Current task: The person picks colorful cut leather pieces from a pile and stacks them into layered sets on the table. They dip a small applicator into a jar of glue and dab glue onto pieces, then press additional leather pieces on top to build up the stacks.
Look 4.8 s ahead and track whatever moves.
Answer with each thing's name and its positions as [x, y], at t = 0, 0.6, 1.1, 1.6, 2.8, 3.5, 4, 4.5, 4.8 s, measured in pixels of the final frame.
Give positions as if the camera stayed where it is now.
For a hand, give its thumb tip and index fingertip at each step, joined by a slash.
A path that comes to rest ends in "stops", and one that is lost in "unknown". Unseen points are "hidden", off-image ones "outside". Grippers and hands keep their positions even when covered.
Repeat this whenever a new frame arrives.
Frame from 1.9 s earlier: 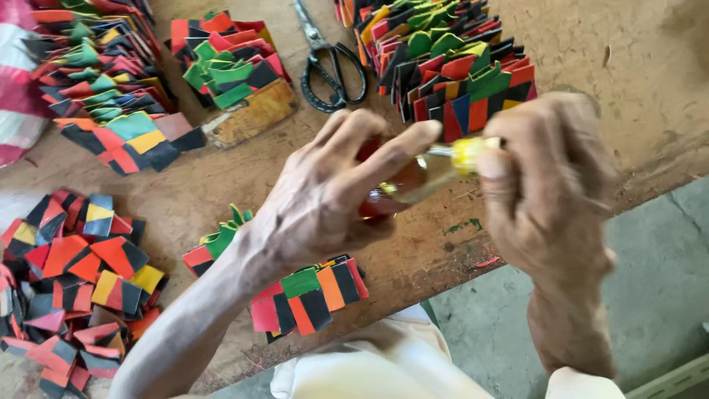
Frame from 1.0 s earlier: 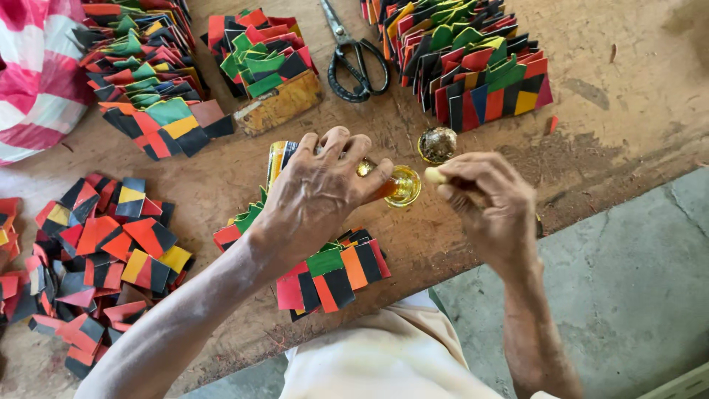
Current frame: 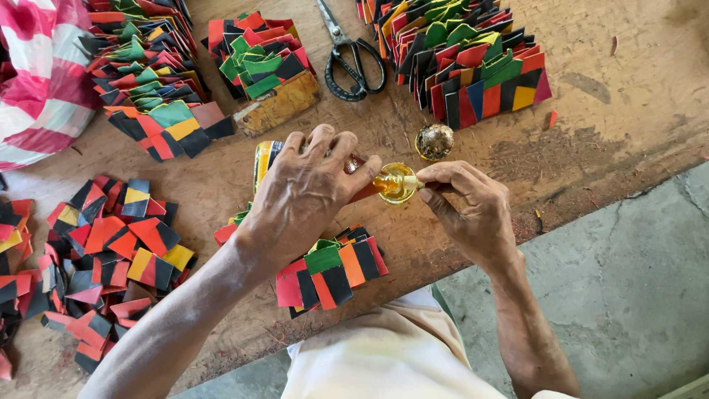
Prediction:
glass bottle of amber glue: [330, 174] [329, 174] [331, 174] [311, 165] [624, 71] [601, 75] stops
cream bottle stopper: [413, 182] [411, 182] [411, 178] [413, 166] [684, 38] [686, 32] [686, 32] hidden hidden
small glass glue jar: [395, 184] [395, 184] [395, 184] [395, 184] [395, 184] [395, 184] [395, 184] [397, 178] [383, 176]
left hand: [344, 185]/[373, 155] [341, 187]/[374, 154] [339, 188]/[376, 153] [335, 179]/[377, 131] [534, 167]/[587, 72] [496, 184]/[559, 131] [463, 239]/[509, 184] [290, 249]/[288, 235] [315, 293]/[295, 265]
right hand: [421, 191]/[422, 175] [421, 191]/[421, 174] [413, 189]/[412, 172] [414, 171]/[416, 159] [559, 101]/[624, 78] [559, 157]/[551, 153] [545, 236]/[531, 206] [398, 207]/[422, 139] [418, 221]/[413, 165]

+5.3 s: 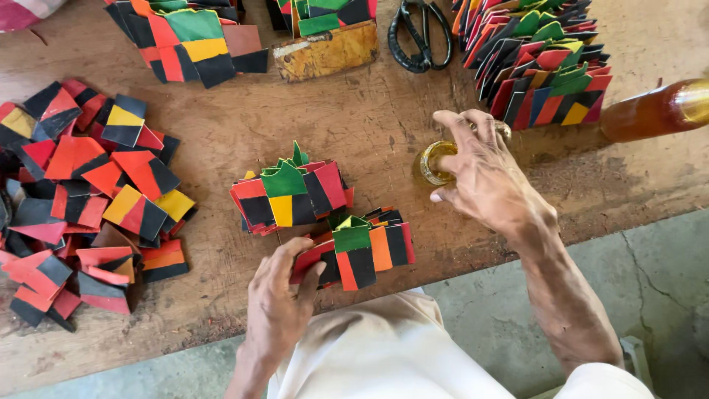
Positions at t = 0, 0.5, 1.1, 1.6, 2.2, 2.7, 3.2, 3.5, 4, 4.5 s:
small red and black leather piece: [315, 262] [325, 236] [379, 213] [381, 204] [368, 184] [390, 144] [439, 113] [432, 110] [433, 104] [433, 104]
left hand: [319, 267]/[305, 242] [334, 247]/[327, 229] [376, 216]/[378, 183] [375, 204]/[377, 170] [365, 189]/[364, 155] [364, 166]/[372, 153] [427, 137]/[428, 127] [405, 134]/[421, 132] [350, 228]/[367, 211] [351, 277]/[358, 226]
right hand: [433, 203]/[437, 146] [460, 206]/[461, 178] [398, 257]/[413, 184] [391, 246]/[405, 188] [383, 246]/[384, 210] [408, 194]/[495, 116] [422, 205]/[491, 137] [418, 205]/[483, 133] [455, 224]/[466, 165] [448, 215]/[450, 174]

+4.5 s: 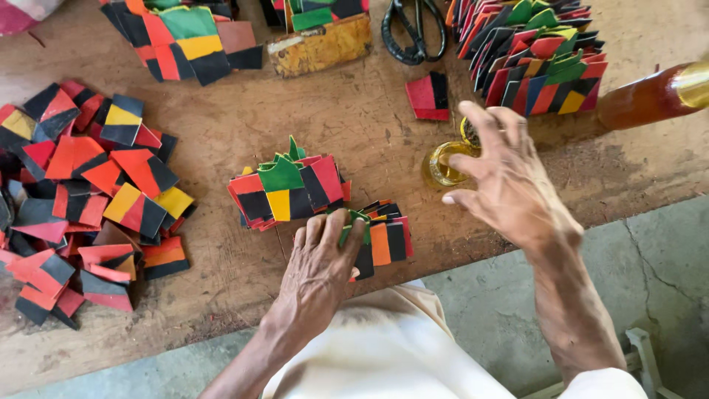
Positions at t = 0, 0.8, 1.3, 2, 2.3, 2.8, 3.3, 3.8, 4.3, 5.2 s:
orange, black, red and green leather piece: [374, 242] [376, 186] [406, 168] [411, 155] [406, 153] [372, 117] [406, 107] [411, 98] [417, 96] [417, 96]
left hand: [351, 272]/[357, 221] [378, 202]/[359, 144] [387, 187]/[384, 161] [395, 171]/[385, 153] [393, 174]/[385, 152] [357, 150]/[363, 123] [402, 100]/[399, 81] [400, 95]/[397, 65] [407, 97]/[408, 50] [316, 271]/[318, 247]
right hand: [447, 208]/[448, 167] [494, 201]/[549, 163] [418, 230]/[455, 157] [413, 215]/[439, 169] [410, 216]/[419, 181] [435, 214]/[517, 111] [432, 204]/[493, 127] [426, 210]/[483, 131] [427, 200]/[478, 122] [440, 207]/[447, 172]

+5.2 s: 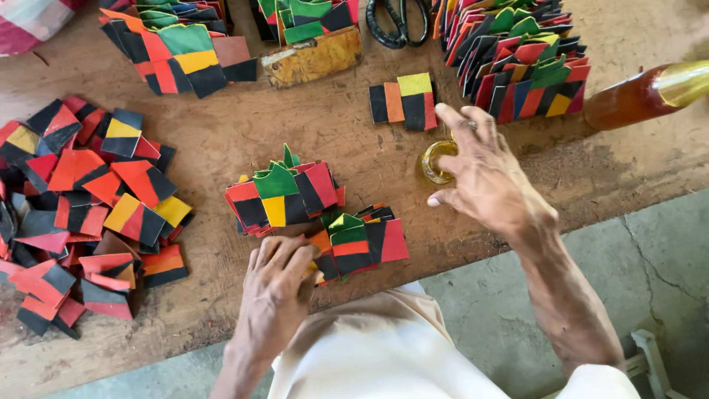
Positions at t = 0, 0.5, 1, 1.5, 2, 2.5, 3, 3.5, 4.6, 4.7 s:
small yellow and black leather piece: [319, 267] [356, 228] [391, 207] [381, 191] [397, 211] [402, 123] [407, 116] [415, 98] stops
crimson, black, red and green leather piece: [367, 243] [367, 243] [367, 243] [367, 243] [367, 243] [367, 243] [367, 243] [384, 243] [367, 218] [365, 204]
left hand: [314, 277]/[316, 253] [350, 233]/[339, 210] [385, 209]/[385, 179] [379, 195]/[376, 166] [390, 213]/[390, 176] [398, 137]/[401, 127] [392, 141]/[398, 132] [371, 235]/[377, 216] [371, 230]/[357, 192] [365, 212]/[347, 165]
right hand: [435, 210]/[441, 176] [465, 209]/[471, 178] [409, 256]/[416, 190] [404, 228]/[409, 197] [413, 198]/[417, 157] [490, 199]/[534, 158] [469, 214]/[494, 163] [433, 214]/[440, 183] [471, 215]/[501, 171] [458, 222]/[486, 173]

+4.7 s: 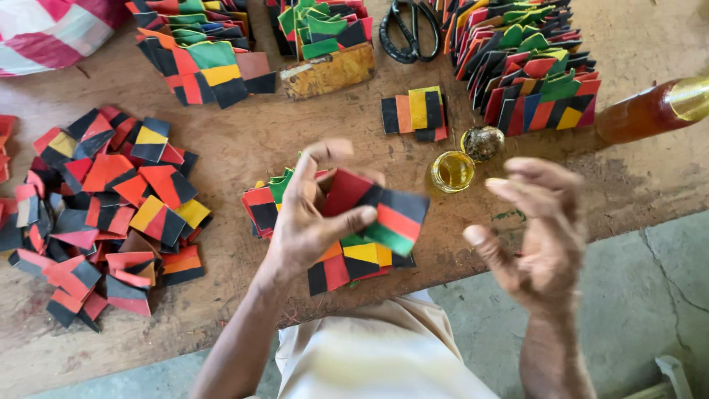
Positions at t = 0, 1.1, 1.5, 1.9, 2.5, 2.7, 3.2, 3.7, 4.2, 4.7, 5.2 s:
crimson, black, red and green leather piece: [374, 211] [383, 182] [383, 183] [386, 210] [418, 112] [418, 116] [404, 116] stops
small orange, pink and black leather piece: [328, 269] [328, 269] [328, 269] [328, 269] [328, 269] [328, 269] [328, 269] [332, 265] [332, 268] [360, 229] [376, 219]
left hand: [374, 219]/[358, 173] [381, 189]/[380, 162] [381, 190]/[378, 164] [386, 211]/[376, 169] [392, 150]/[402, 138] [385, 157]/[403, 140] [368, 166]/[404, 138] [331, 261]/[332, 233] [327, 272]/[322, 254] [357, 234]/[350, 210] [375, 223]/[376, 195]
right hand: [466, 231]/[494, 183] [418, 233]/[425, 200] [416, 230]/[421, 194] [439, 186]/[462, 136] [510, 211]/[539, 177] [512, 210]/[541, 176] [442, 235]/[450, 192] [465, 219]/[460, 175] [486, 214]/[492, 185] [418, 267]/[431, 203] [396, 266]/[397, 212]

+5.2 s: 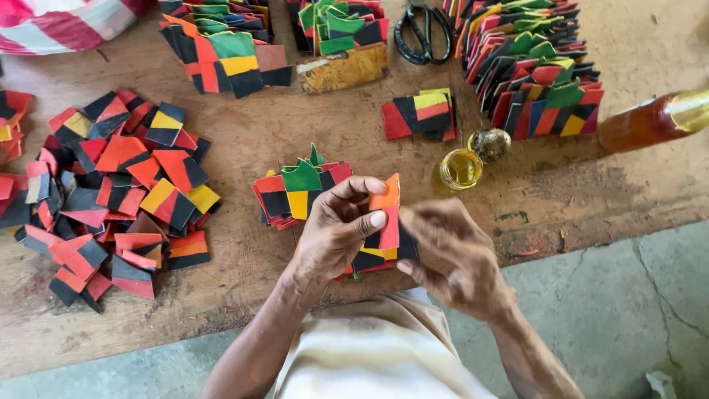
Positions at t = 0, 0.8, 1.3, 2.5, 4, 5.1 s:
small orange, pink and black leather piece: [383, 213] [397, 212] [410, 140] [425, 113] stops
yellow, black and green leather piece: [382, 254] [382, 254] [382, 254] [389, 242] [386, 202] [382, 184]
left hand: [382, 218]/[383, 192] [393, 217]/[395, 189] [389, 166]/[393, 157] [374, 246]/[385, 215] [386, 229]/[385, 194] [393, 217]/[382, 161]
right hand: [399, 262]/[405, 207] [415, 228]/[413, 193] [516, 213]/[547, 181] [450, 221]/[450, 181] [406, 255]/[431, 179] [423, 232]/[415, 211]

